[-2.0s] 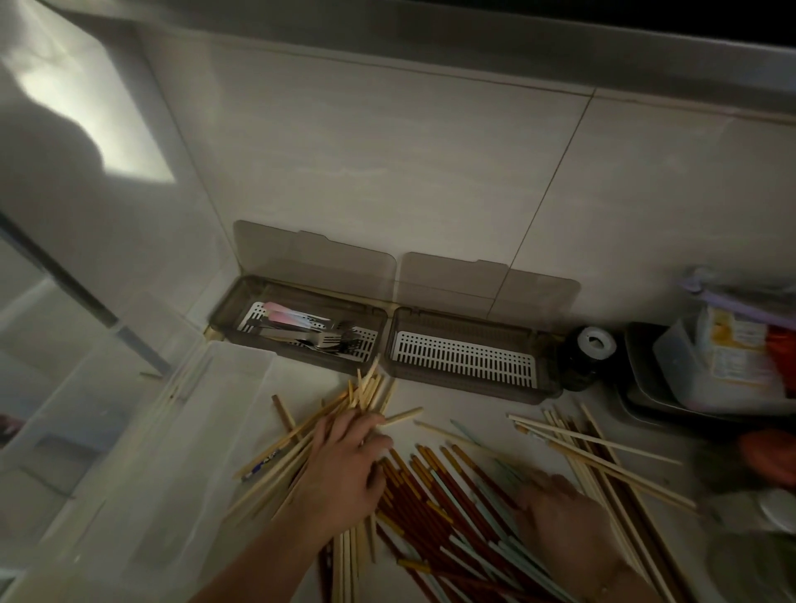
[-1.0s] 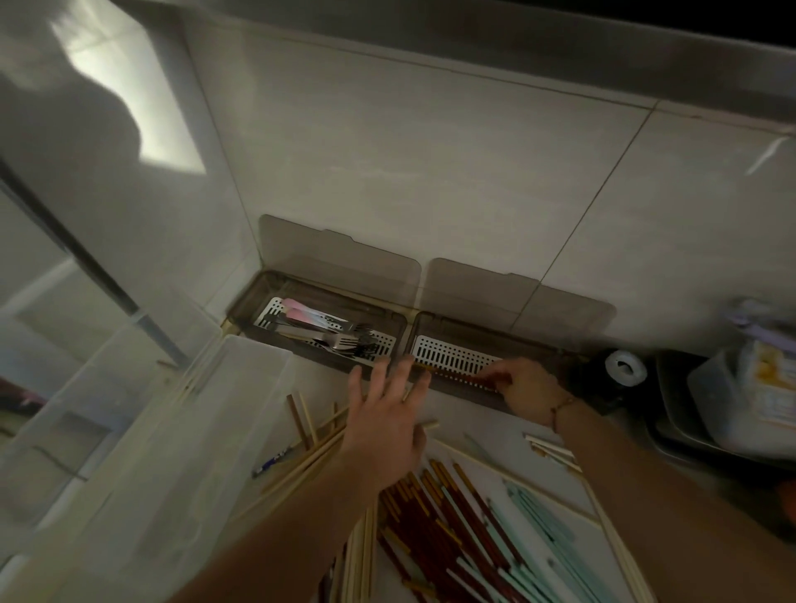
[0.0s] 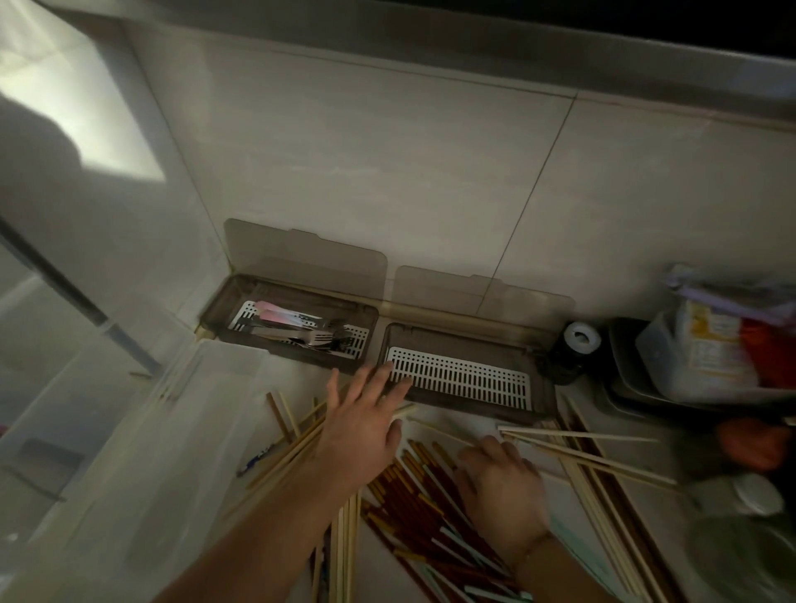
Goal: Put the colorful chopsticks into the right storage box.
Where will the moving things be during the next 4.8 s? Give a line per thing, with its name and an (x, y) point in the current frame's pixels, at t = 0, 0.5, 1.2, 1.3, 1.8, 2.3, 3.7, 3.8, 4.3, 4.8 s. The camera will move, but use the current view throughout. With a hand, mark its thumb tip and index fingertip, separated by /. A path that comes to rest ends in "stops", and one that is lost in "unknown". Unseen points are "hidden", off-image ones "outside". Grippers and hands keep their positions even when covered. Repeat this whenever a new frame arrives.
bunch of bamboo chopsticks: (317, 463) (317, 463) (317, 463) (317, 463) (336, 464) (331, 469) (327, 459) (325, 458) (324, 447) (318, 446)
red chopstick with gold end: (466, 482) (465, 477) (450, 371) (445, 372) hidden hidden hidden hidden hidden hidden
red chopstick with gold end: hidden hidden hidden hidden hidden hidden hidden hidden (453, 491) (475, 343)
left hand: (400, 418)/(404, 375) (398, 419)/(398, 374) (393, 413)/(390, 367) (391, 415)/(389, 369) (349, 425)/(354, 388) (308, 433)/(296, 418) (377, 534)/(372, 479) (369, 522)/(366, 471) (373, 504)/(369, 454) (388, 445)/(390, 409)
right hand: (456, 473)/(460, 469) (454, 464)/(454, 462) (459, 366)/(432, 360) (457, 367)/(431, 363) (449, 364)/(438, 359) (423, 468)/(409, 463) (445, 496)/(447, 487) (451, 494)/(452, 482) (447, 488)/(450, 491) (484, 347)/(463, 341)

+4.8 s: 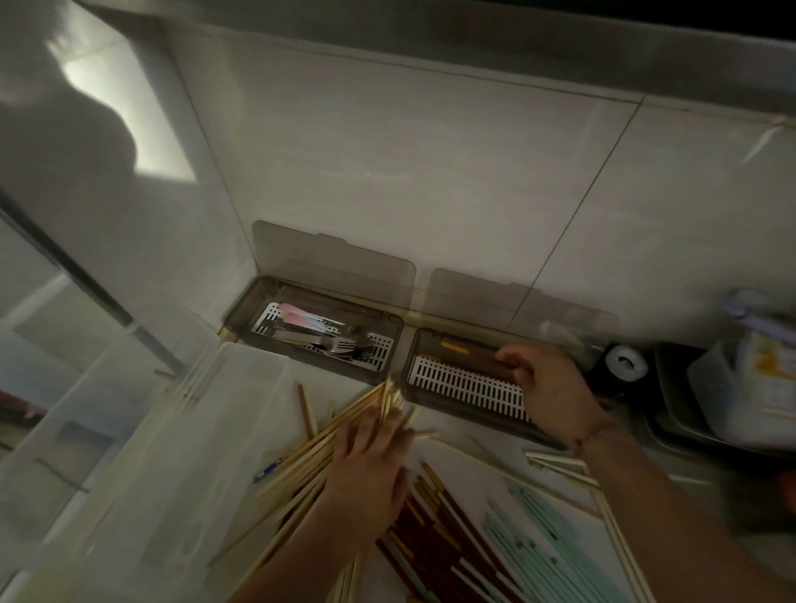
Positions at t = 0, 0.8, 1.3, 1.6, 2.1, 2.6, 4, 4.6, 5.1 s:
bunch of bamboo chopsticks: (336, 460) (322, 476) (327, 472) stops
red chopstick with gold end: (507, 364) (479, 373) (491, 375) (491, 375) (491, 375) hidden hidden hidden hidden
red chopstick with gold end: hidden (524, 526) (524, 526) (535, 520) (569, 440) (461, 396) hidden hidden hidden
red chopstick with gold end: hidden hidden hidden hidden hidden hidden hidden (479, 540) (526, 444)
left hand: (408, 465)/(411, 426) (416, 457)/(414, 407) (430, 445)/(432, 396) (430, 443)/(441, 396) (430, 442)/(441, 398) (429, 444)/(439, 400) (432, 447)/(440, 397) (430, 445)/(439, 398) (416, 432)/(427, 388)
right hand: (516, 368)/(493, 360) (484, 383)/(470, 377) (526, 451)/(516, 442) (515, 534)/(514, 515) (571, 436)/(556, 418) (472, 396)/(466, 390) (496, 433)/(495, 439) (467, 545)/(464, 523) (520, 455)/(518, 451)

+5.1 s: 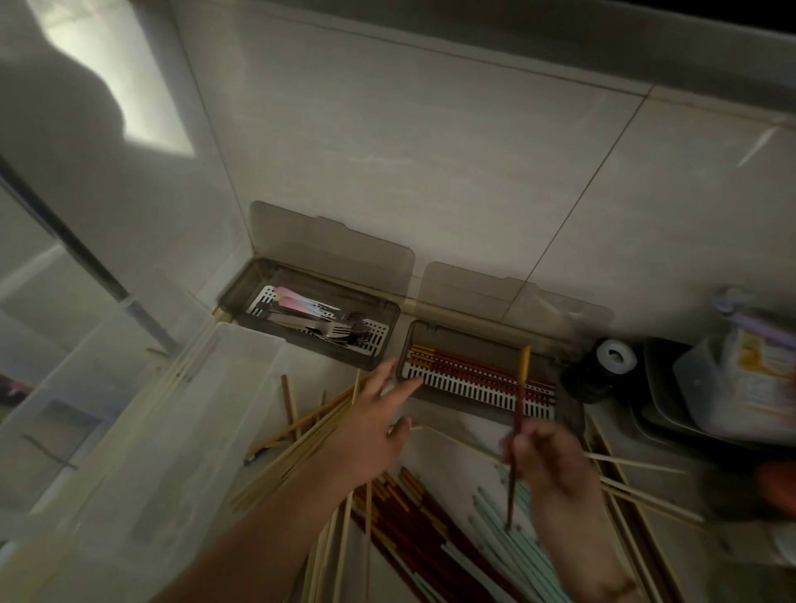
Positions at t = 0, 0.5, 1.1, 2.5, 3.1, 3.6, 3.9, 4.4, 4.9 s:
red chopstick with gold end: (517, 429) (475, 368) hidden hidden hidden hidden hidden hidden hidden
red chopstick with gold end: hidden hidden hidden hidden hidden hidden (456, 523) (504, 418) (465, 387)
right hand: (511, 440)/(509, 435) (472, 376)/(469, 375) (471, 366)/(489, 376) (494, 374)/(480, 365) (467, 378)/(478, 378) (444, 518)/(449, 506) (456, 517)/(451, 512) (501, 424)/(492, 419) (472, 397)/(463, 396)

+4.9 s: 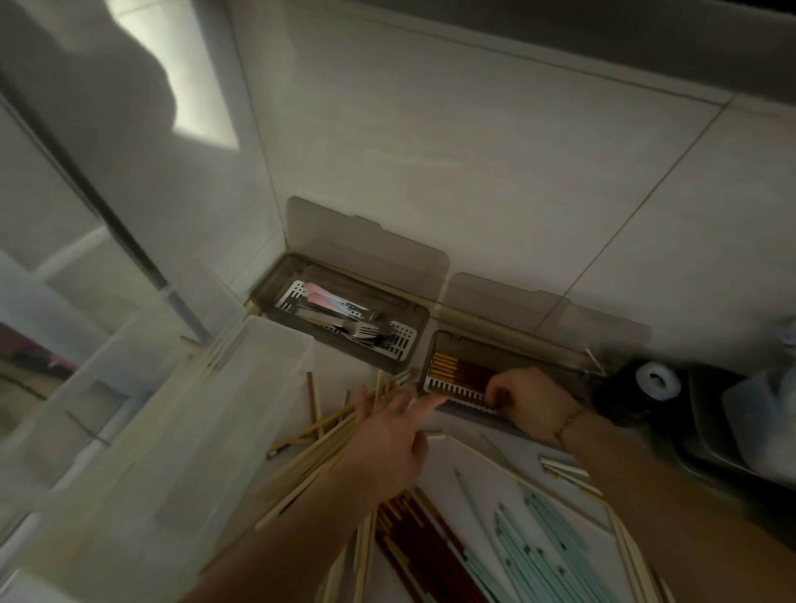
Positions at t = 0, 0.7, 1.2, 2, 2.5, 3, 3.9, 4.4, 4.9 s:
red chopstick with gold end: hidden hidden (451, 540) (502, 398) (496, 400) hidden hidden hidden hidden
red chopstick with gold end: hidden hidden hidden hidden hidden (439, 540) (500, 494) (504, 382) (493, 376)
right hand: (499, 411)/(489, 409) (489, 420)/(497, 426) (437, 530)/(443, 523) (498, 397)/(486, 385) (487, 385)/(487, 383) (421, 538)/(422, 516) (500, 478)/(489, 490) (504, 388)/(497, 380) (490, 412)/(500, 405)

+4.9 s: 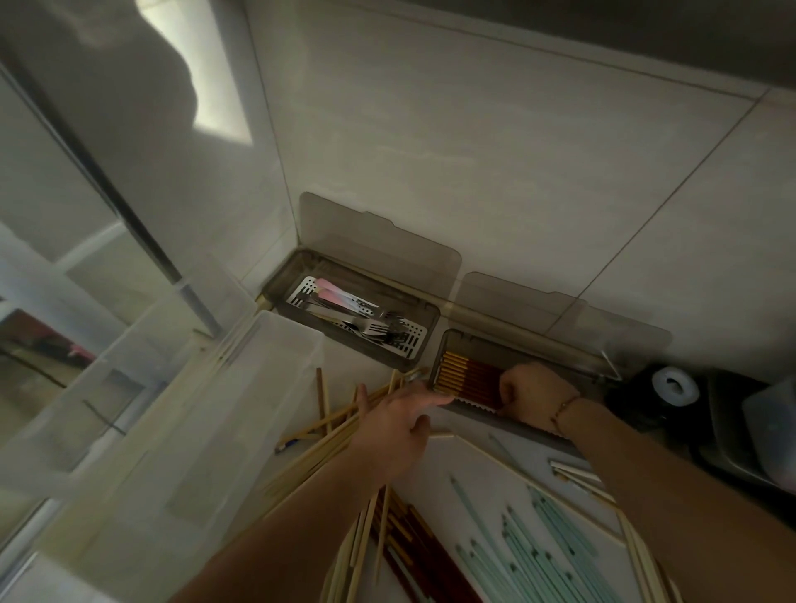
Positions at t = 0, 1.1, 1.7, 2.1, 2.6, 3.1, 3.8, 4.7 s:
red chopstick with gold end: hidden (441, 558) (547, 465) (519, 388) (505, 397) hidden hidden hidden
red chopstick with gold end: hidden hidden hidden hidden hidden hidden (488, 547) (503, 403)
right hand: (499, 413)/(510, 407) (434, 544)/(441, 507) (531, 444)/(512, 412) (526, 386)/(508, 376) (506, 412)/(490, 406) (421, 548)/(416, 501) (445, 532)/(449, 511) (488, 403)/(472, 399)

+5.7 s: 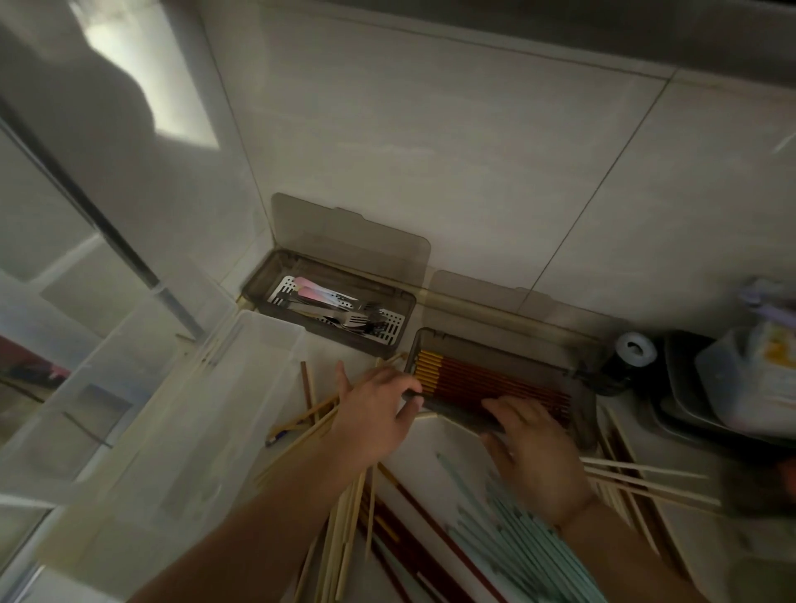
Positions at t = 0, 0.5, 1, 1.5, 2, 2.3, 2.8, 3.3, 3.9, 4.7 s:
red chopstick with gold end: (442, 532) (446, 538) (526, 389) (490, 374) hidden hidden hidden hidden hidden hidden
red chopstick with gold end: hidden hidden hidden hidden hidden (437, 571) (444, 566) (510, 370) (477, 375) hidden
left hand: (418, 396)/(417, 390) (409, 399)/(413, 395) (400, 389)/(400, 372) (398, 387)/(396, 370) (376, 457)/(369, 454) (382, 549)/(381, 508) (381, 545)/(380, 490) (381, 548)/(383, 500) (382, 544)/(382, 496) (381, 547)/(381, 510)
right hand: (486, 433)/(483, 409) outside/(447, 560) (535, 396)/(535, 396) (488, 365)/(501, 371) (458, 475)/(470, 468) (418, 581)/(424, 536) (433, 563)/(439, 540) (519, 382)/(508, 371) (484, 380)/(485, 380) (418, 552)/(433, 527)

